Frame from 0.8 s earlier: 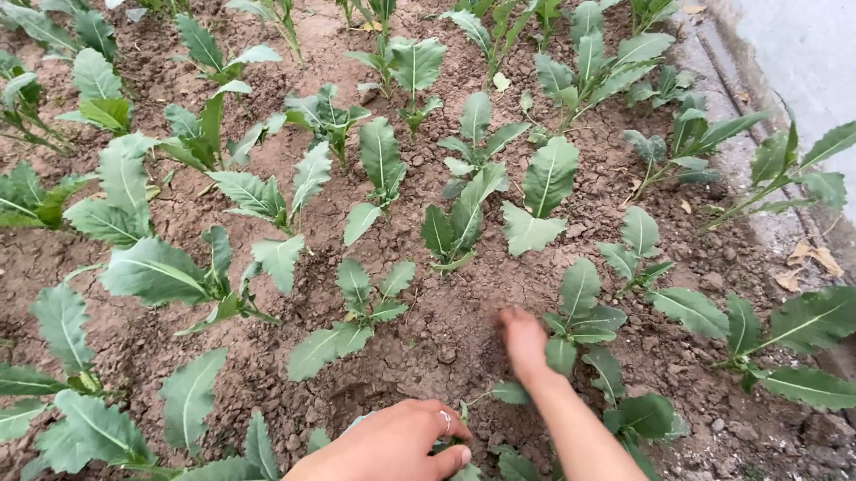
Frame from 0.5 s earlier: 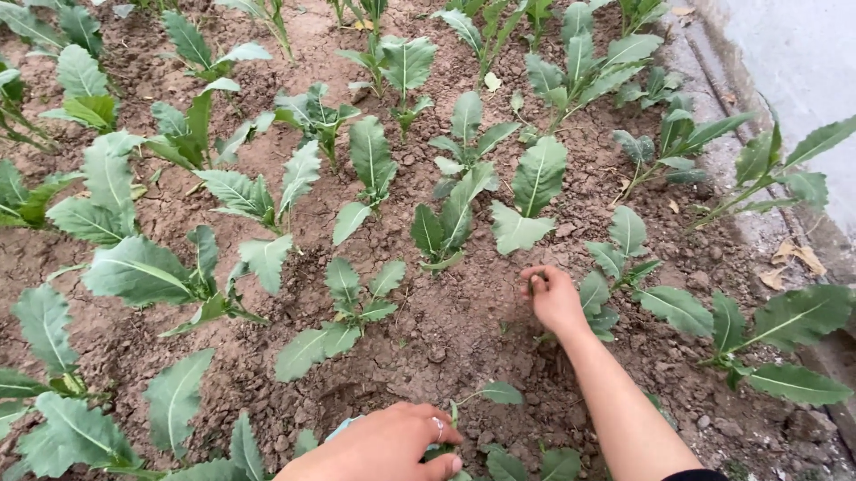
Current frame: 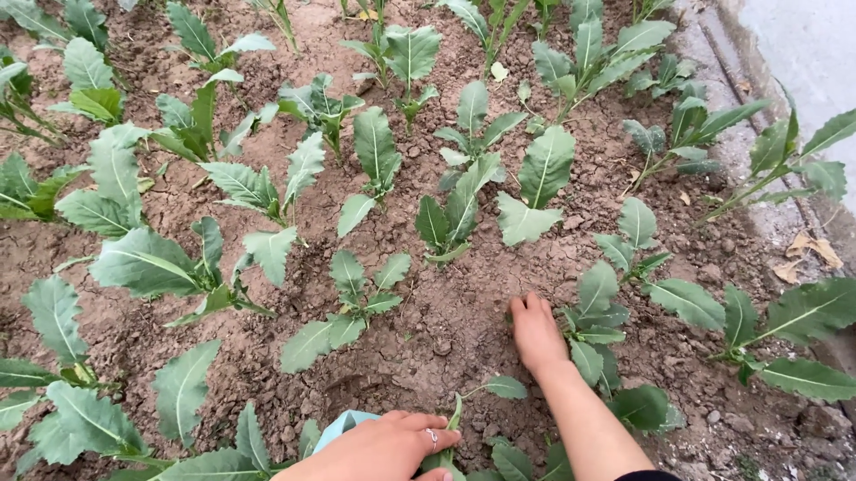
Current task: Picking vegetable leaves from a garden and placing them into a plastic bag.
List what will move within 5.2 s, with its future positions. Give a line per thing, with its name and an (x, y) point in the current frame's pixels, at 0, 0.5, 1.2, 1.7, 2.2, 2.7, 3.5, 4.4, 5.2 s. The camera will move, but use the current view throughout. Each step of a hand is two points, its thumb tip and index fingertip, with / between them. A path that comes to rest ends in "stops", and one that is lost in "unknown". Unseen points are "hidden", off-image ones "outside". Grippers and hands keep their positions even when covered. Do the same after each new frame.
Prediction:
light turquoise plastic bag: (345, 428) (380, 424) outside hidden hidden hidden outside hidden hidden
left hand: (454, 475)/(462, 439) (409, 420)/(413, 401) (311, 466)/(309, 403) unknown
right hand: (533, 333)/(514, 310) (507, 313)/(521, 317) outside outside outside unknown

